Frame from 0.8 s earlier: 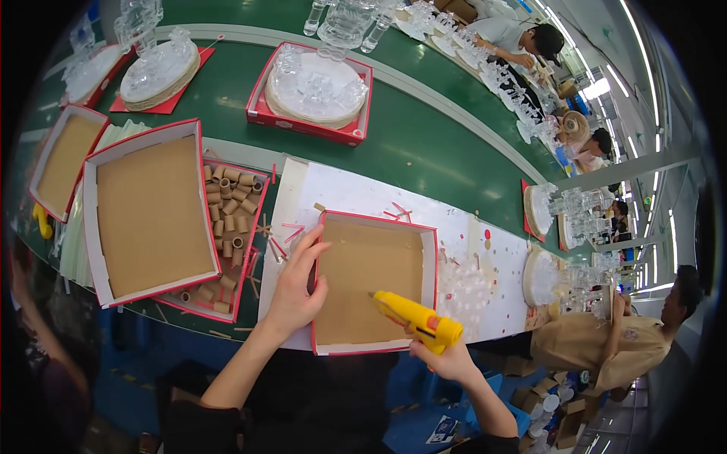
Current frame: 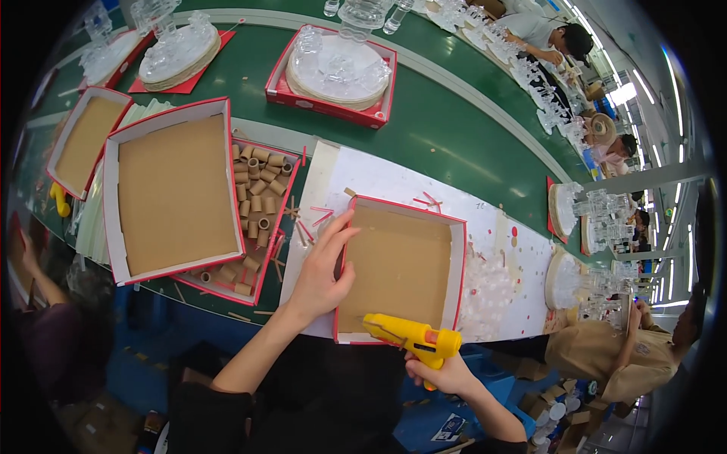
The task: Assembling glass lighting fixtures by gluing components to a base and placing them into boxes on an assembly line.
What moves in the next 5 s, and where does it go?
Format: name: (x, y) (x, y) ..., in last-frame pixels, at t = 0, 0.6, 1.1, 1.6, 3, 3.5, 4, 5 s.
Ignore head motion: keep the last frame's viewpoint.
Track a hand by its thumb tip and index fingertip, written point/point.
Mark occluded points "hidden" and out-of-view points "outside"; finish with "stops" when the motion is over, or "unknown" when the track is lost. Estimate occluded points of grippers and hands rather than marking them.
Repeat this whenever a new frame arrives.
yellow hot glue gun: (418, 339) (419, 339) (470, 346) (477, 341) hidden hidden (499, 294) (509, 303)
glass fixture on round white base with red card: (175, 48) (175, 48) (175, 48) (175, 48) (151, 42) hidden (412, 310) (447, 269)
left hand: (347, 264)/(359, 231) (349, 266)/(360, 232) (345, 267)/(356, 234) (354, 257)/(365, 227) (135, 19)/(118, 18) unknown
right hand: (409, 366)/(410, 355) (413, 364)/(412, 351) (456, 368)/(461, 361) (463, 360)/(468, 349) unknown

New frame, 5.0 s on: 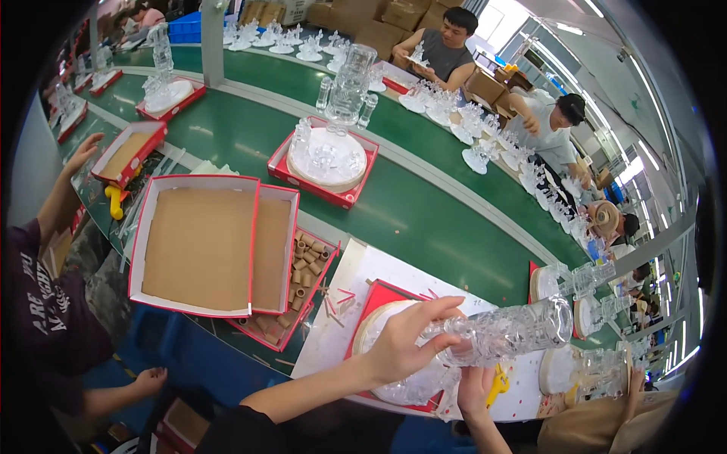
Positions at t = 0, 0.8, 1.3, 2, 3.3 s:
glass fixture on round white base with red card: (437, 346) (431, 342) (432, 329) (455, 334) (447, 347)
left hand: (455, 338)/(455, 296) (447, 329)/(449, 304) (417, 310)/(409, 305) (441, 319)/(445, 304) (369, 379)/(380, 379)
right hand: (476, 354)/(472, 338) (466, 346)/(464, 329) (450, 328)/(449, 310) (479, 343)/(478, 329) outside

